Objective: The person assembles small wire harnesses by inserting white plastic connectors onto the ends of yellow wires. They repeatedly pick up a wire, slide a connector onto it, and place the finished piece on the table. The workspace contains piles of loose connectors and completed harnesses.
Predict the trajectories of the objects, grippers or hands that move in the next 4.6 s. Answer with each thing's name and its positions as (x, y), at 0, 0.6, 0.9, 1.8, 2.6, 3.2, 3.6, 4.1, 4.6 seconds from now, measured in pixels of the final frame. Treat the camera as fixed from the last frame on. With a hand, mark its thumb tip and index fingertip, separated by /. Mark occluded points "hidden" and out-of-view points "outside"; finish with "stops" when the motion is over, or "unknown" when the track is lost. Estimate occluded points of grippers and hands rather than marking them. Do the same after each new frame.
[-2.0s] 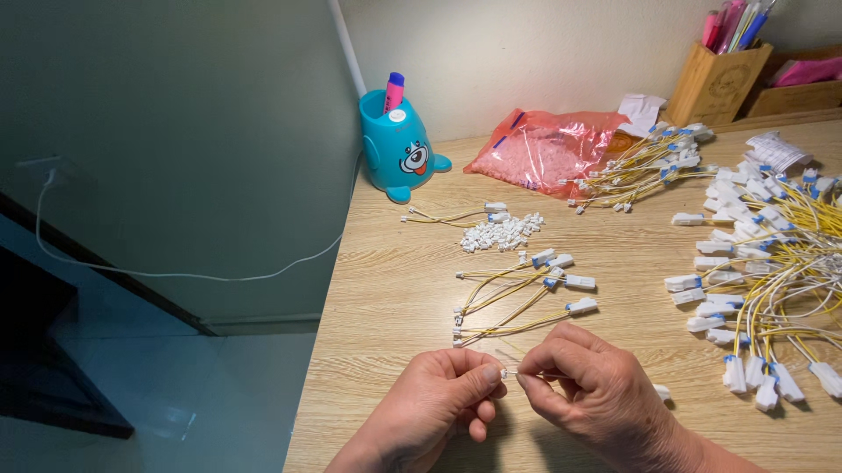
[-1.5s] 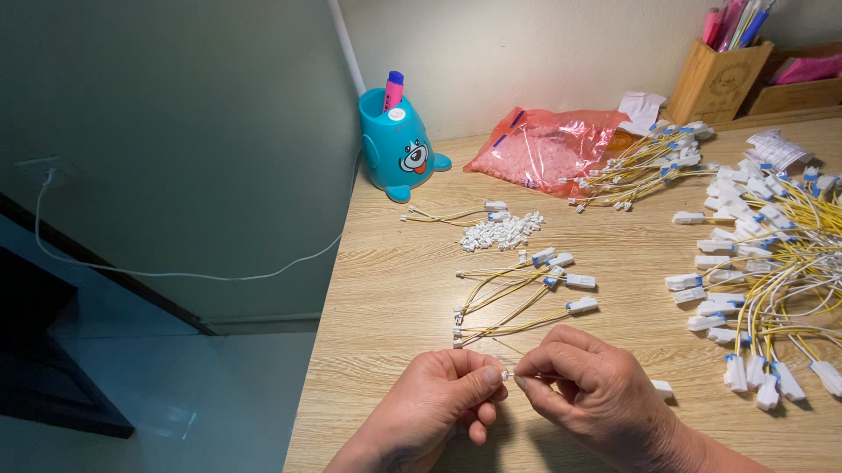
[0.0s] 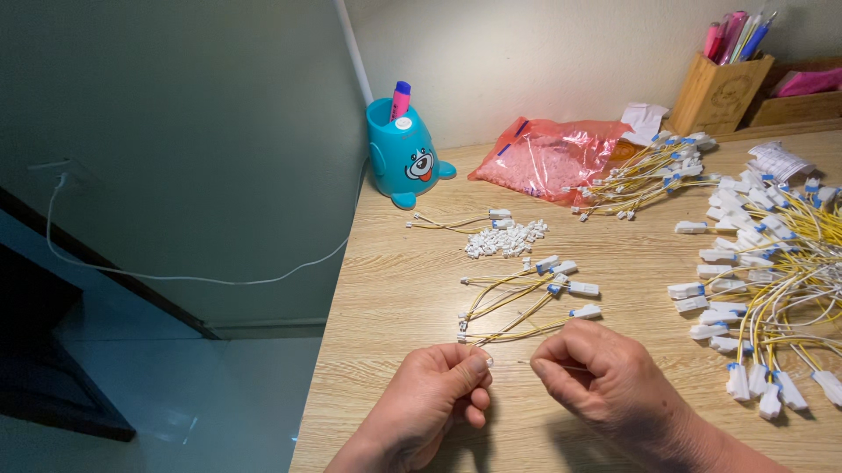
yellow and white wire harness with white-blue plug: (579, 369) (575, 381) (574, 382) (576, 382) (554, 316) (547, 298) (548, 302) (529, 291) (541, 296)
small white plastic connector: (488, 360) (501, 372) (504, 373) (505, 374) (497, 318) (494, 299) (495, 301) (482, 297) hidden
left hand: (490, 356)/(486, 378) (503, 369)/(501, 384) (505, 369)/(501, 385) (506, 372)/(505, 385) (496, 315)/(496, 324) (491, 296)/(488, 304) (494, 301)/(490, 310) (480, 294)/(479, 305) (445, 265)/(443, 237)
right hand: (539, 364)/(541, 373) (527, 376)/(528, 381) (527, 376)/(528, 381) (527, 377)/(530, 382) (519, 317)/(528, 327) (505, 303)/(517, 315) (507, 301)/(516, 313) (525, 310)/(519, 287) (523, 279)/(520, 287)

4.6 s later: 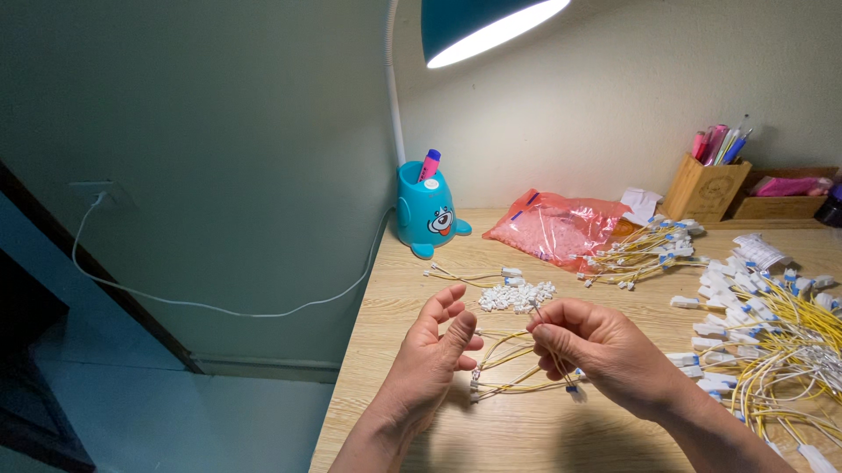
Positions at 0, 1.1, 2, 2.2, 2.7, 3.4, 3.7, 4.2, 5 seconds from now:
yellow and white wire harness with white-blue plug: (553, 349) (526, 348) (536, 335) (544, 335) (553, 335) (551, 337) stops
left hand: (471, 311)/(465, 286) (493, 328)/(502, 341) (487, 335)/(487, 330) (486, 334)/(487, 328) (481, 328)/(487, 329) (481, 324)/(488, 328) (482, 327)/(491, 325) stops
right hand: (537, 332)/(533, 339) (530, 337)/(523, 358) (544, 345)/(548, 341) (562, 322)/(551, 324) (565, 306)/(556, 311) (564, 305)/(558, 312) (562, 313)/(556, 319) (561, 313)/(555, 321) (557, 317)/(553, 326)

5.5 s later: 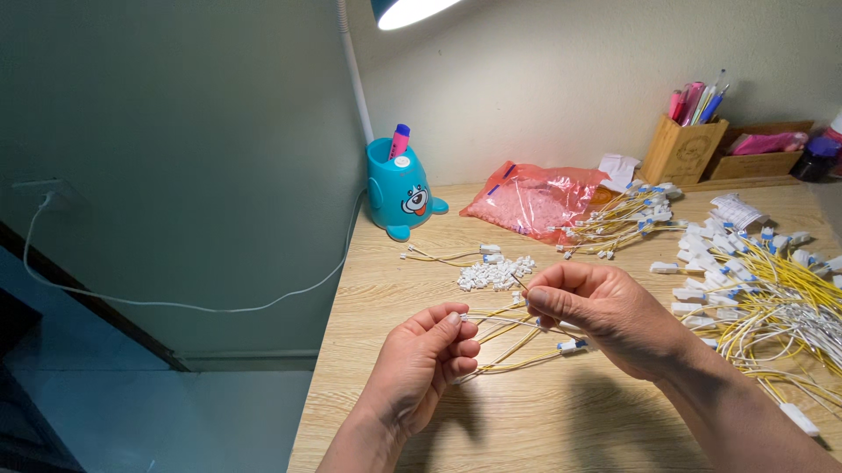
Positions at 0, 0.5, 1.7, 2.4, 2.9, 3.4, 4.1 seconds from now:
yellow and white wire harness with white-blue plug: (524, 323) (526, 323) (527, 325) (538, 324) (536, 328) (540, 340) (507, 325)
small white plastic connector: (463, 317) (469, 318) (474, 349) (478, 351) (481, 356) (482, 366) (448, 340)
left hand: (458, 316)/(466, 310) (464, 315)/(473, 312) (472, 351)/(474, 341) (473, 355)/(464, 339) (475, 359)/(465, 341) (480, 366)/(467, 346) (445, 345)/(433, 322)
right hand: (534, 296)/(530, 305) (533, 299)/(530, 305) (496, 341)/(504, 352) (486, 343)/(502, 357) (486, 343)/(502, 357) (482, 354)/(495, 366) (542, 348)/(529, 307)

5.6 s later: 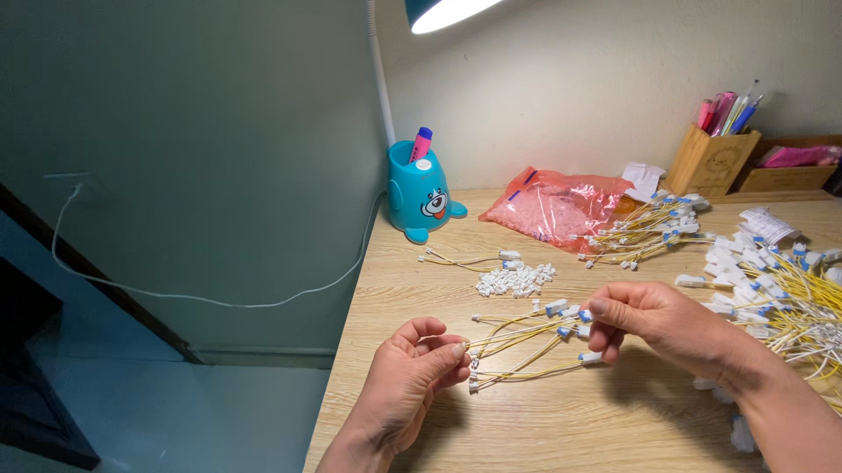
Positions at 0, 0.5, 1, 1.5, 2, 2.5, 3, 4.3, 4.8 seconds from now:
yellow and white wire harness with white-blue plug: (533, 328) (534, 327) (533, 339) (548, 350) (542, 356) (541, 357) (543, 391) (537, 354) (537, 354)
small white plastic connector: (467, 346) (461, 342) (461, 347) (474, 356) (472, 360) (473, 359) (480, 380) hidden hidden
yellow and white wire harness with white-blue plug: hidden hidden hidden hidden hidden hidden hidden (834, 219) (601, 385)
left hand: (464, 348)/(444, 330) (458, 347)/(431, 330) (454, 351)/(429, 335) (470, 360)/(442, 343) (466, 360)/(439, 345) (465, 361)/(440, 346) (477, 379)/(481, 376) (515, 378)/(511, 340) (543, 391)/(549, 365)
right hand: (590, 307)/(591, 334) (607, 303)/(582, 308) (611, 327)/(582, 326) (627, 337)/(599, 337) (617, 344)/(594, 347) (617, 343)/(591, 345) (604, 361)/(589, 376) outside (660, 367)/(623, 351)

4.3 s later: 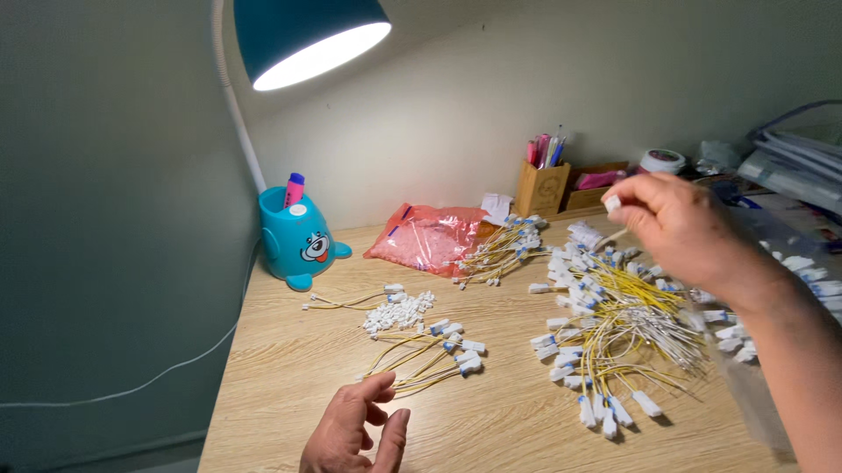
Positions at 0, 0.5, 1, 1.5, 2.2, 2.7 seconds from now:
yellow and white wire harness with white-blue plug: (609, 233) (472, 403) (451, 433) (461, 430) (460, 438) (448, 430)
left hand: (402, 415)/(392, 378) (421, 423)/(428, 395) (446, 448)/(448, 452) (387, 449)/(390, 471) (402, 445)/(403, 464) (383, 432)/(389, 451)
right hand: (615, 211)/(610, 205) (512, 375)/(486, 367) (477, 416)/(467, 399) (523, 418)/(507, 405) (506, 461)/(494, 409) (488, 423)/(495, 430)

